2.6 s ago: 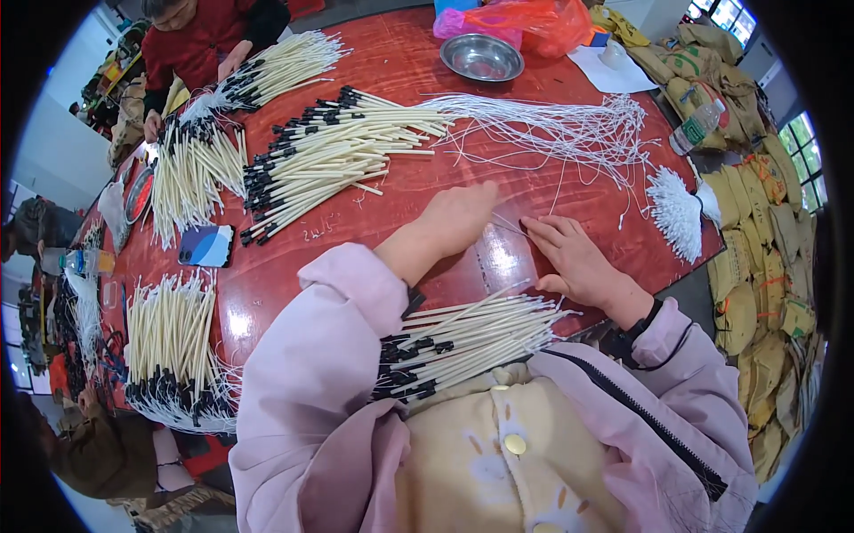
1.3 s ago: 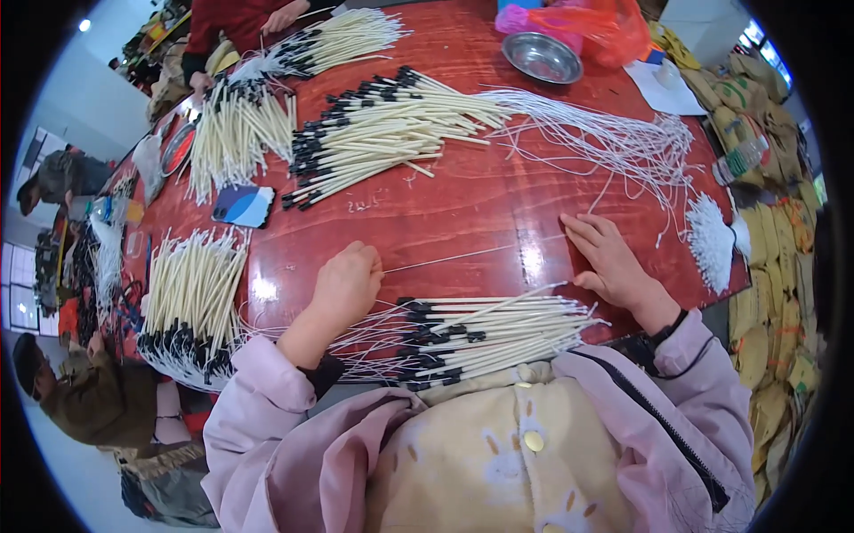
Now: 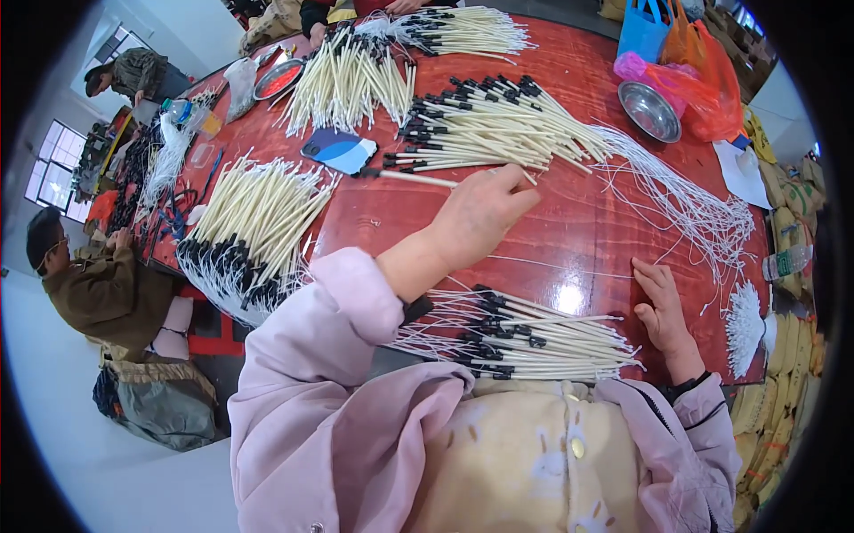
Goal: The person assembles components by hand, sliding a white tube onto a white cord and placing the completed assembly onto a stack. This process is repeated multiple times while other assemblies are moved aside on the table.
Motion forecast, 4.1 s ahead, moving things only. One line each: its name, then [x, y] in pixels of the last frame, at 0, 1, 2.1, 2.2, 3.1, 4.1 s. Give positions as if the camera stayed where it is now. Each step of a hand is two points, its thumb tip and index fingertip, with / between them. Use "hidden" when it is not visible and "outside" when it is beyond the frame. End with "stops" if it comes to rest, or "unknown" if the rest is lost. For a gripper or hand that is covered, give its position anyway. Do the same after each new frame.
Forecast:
white cord: [554, 266] [540, 264] [523, 254] [520, 256] hidden hidden
white tube with black tip: [438, 181] [384, 258] [517, 255] [518, 255] hidden hidden
left hand: [518, 210]/[524, 204] [440, 254]/[443, 247] [450, 242]/[437, 242] [446, 251]/[435, 250] [326, 274]/[317, 249] [568, 261]/[572, 256]
right hand: [634, 308]/[636, 272] [625, 311]/[635, 269] [579, 276]/[579, 241] [572, 273]/[570, 248] [636, 330]/[641, 309] [642, 289]/[653, 251]

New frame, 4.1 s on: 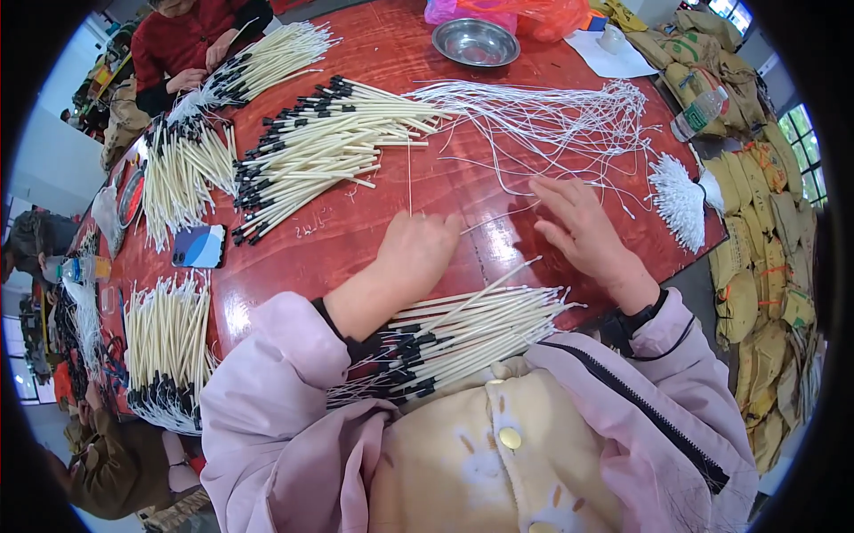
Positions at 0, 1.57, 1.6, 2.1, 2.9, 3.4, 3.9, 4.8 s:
white cord: [483, 223] [431, 256] [428, 257] [428, 260] [429, 259] [425, 258] [423, 257] [445, 247]
white tube with black tip: hidden hidden hidden hidden [300, 206] [271, 340] [281, 335] [377, 263]
left hand: [445, 243]/[446, 236] [342, 281]/[340, 286] [341, 283]/[342, 287] [333, 244]/[319, 242] [338, 192]/[343, 183] [295, 321]/[297, 315] [306, 318]/[307, 310] [428, 286]/[424, 257]
right hand: [539, 230]/[532, 186] [533, 282]/[517, 222] [534, 280]/[518, 221] [539, 279]/[524, 224] [538, 269]/[523, 223] [533, 270]/[520, 220] [527, 277]/[521, 221] [480, 268]/[468, 206]

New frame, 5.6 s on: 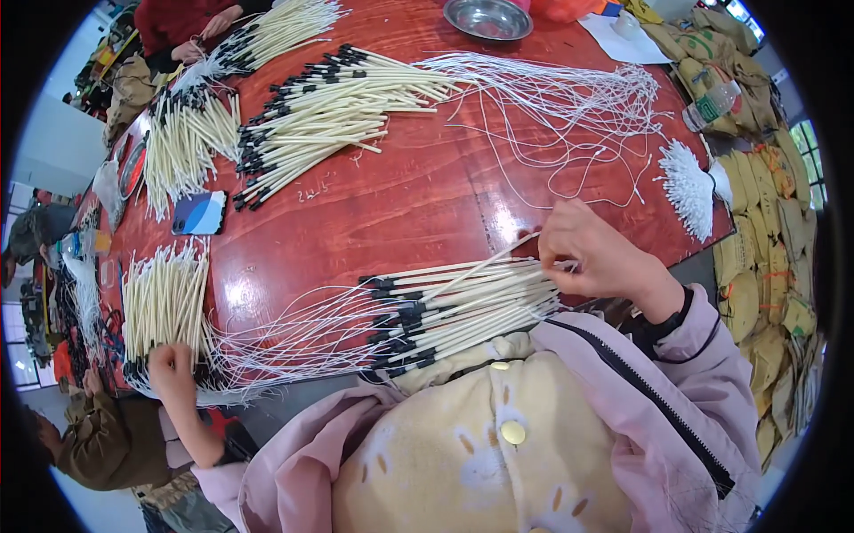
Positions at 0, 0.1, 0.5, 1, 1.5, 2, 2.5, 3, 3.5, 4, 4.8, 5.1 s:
white cord: hidden hidden hidden [520, 197] [464, 207] [432, 220] [434, 221] [435, 219] [433, 218] [429, 220] [404, 222] [398, 224]
white tube with black tip: hidden hidden hidden hidden hidden hidden hidden [310, 152] [274, 283] [283, 291] [400, 223] [392, 225]
left hand: [182, 350]/[178, 348] [201, 348]/[188, 339] [458, 205]/[464, 182] [506, 183]/[502, 176] [364, 226]/[362, 235] [347, 247]/[337, 257] [327, 146]/[329, 133] [356, 140]/[363, 132] [316, 259]/[315, 249] [323, 268]/[324, 259] [466, 233]/[465, 218] [342, 233]/[325, 223]
right hand: [552, 277]/[553, 263] [554, 270]/[550, 250] [544, 255]/[545, 210] [559, 267]/[552, 208] [560, 228]/[564, 164] [533, 244]/[525, 181] [540, 238]/[528, 182] [539, 234]/[528, 182] [536, 233]/[529, 182] [529, 239]/[527, 181] [496, 256]/[484, 185] [485, 224]/[470, 189]

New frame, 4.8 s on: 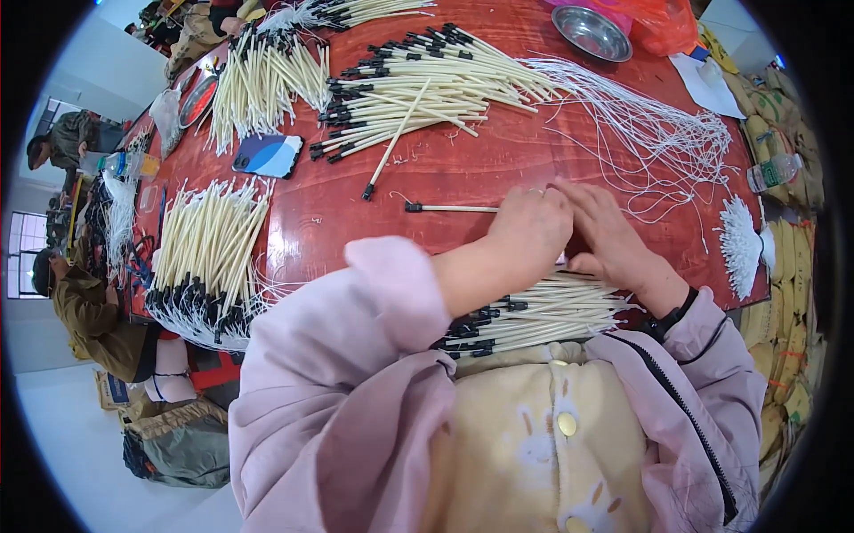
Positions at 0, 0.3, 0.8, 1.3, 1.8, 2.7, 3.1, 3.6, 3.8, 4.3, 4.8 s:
white cord: [483, 209] [478, 210] [385, 190] hidden hidden hidden hidden hidden hidden hidden hidden
white tube with black tip: [480, 209] [472, 209] [528, 203] hidden hidden hidden hidden hidden hidden hidden hidden
white tube with black tip: [396, 137] [396, 137] [396, 137] [396, 137] [396, 137] [396, 137] [396, 137] [396, 137] [398, 123] [352, 226] [335, 272]
white cord: hidden hidden hidden hidden [590, 153] [524, 205] [512, 205] [500, 213] [496, 212] [497, 211] [504, 208]
left hand: [541, 235]/[544, 220] [420, 206]/[405, 191] [300, 200]/[297, 196] [236, 285]/[225, 278] [562, 153]/[561, 143] [449, 223]/[447, 217] [422, 211]/[419, 204] [421, 161]/[408, 149] [415, 106]/[411, 96] [394, 197]/[398, 186] [371, 251]/[373, 242]
right hand: [564, 264]/[566, 193] [559, 230]/[553, 193] [598, 215]/[601, 210] [627, 283]/[630, 252] [614, 205]/[613, 161] [593, 234]/[589, 182] [599, 247]/[599, 192] [594, 250]/[594, 197] [592, 246]/[592, 194] [593, 243]/[593, 194] unknown

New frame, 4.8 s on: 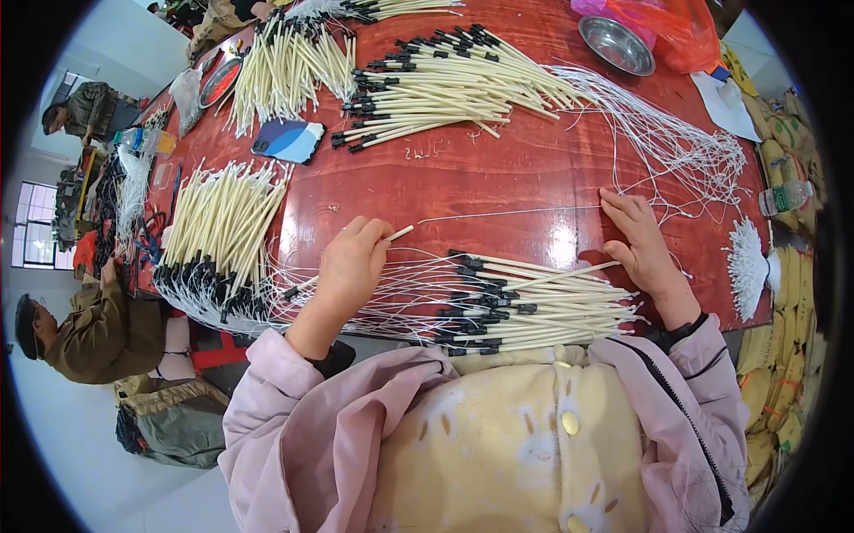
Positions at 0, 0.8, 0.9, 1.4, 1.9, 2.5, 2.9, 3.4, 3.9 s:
white tube with black tip: [348, 260] [416, 219] [464, 209] [472, 206] [492, 220] [527, 275] [601, 244] stops
white cord: [519, 210] [530, 206] [548, 204] [483, 206] [500, 213] [377, 255] hidden hidden hidden
white cord: hidden hidden hidden hidden hidden hidden hidden [586, 141] [509, 184]
left hand: [385, 242]/[388, 233] [460, 214]/[464, 206] [513, 213]/[518, 205] [452, 221]/[441, 200] [463, 218]/[453, 196] [295, 259]/[286, 248] [526, 171]/[521, 156] [547, 171]/[546, 166] [422, 233]/[427, 221]

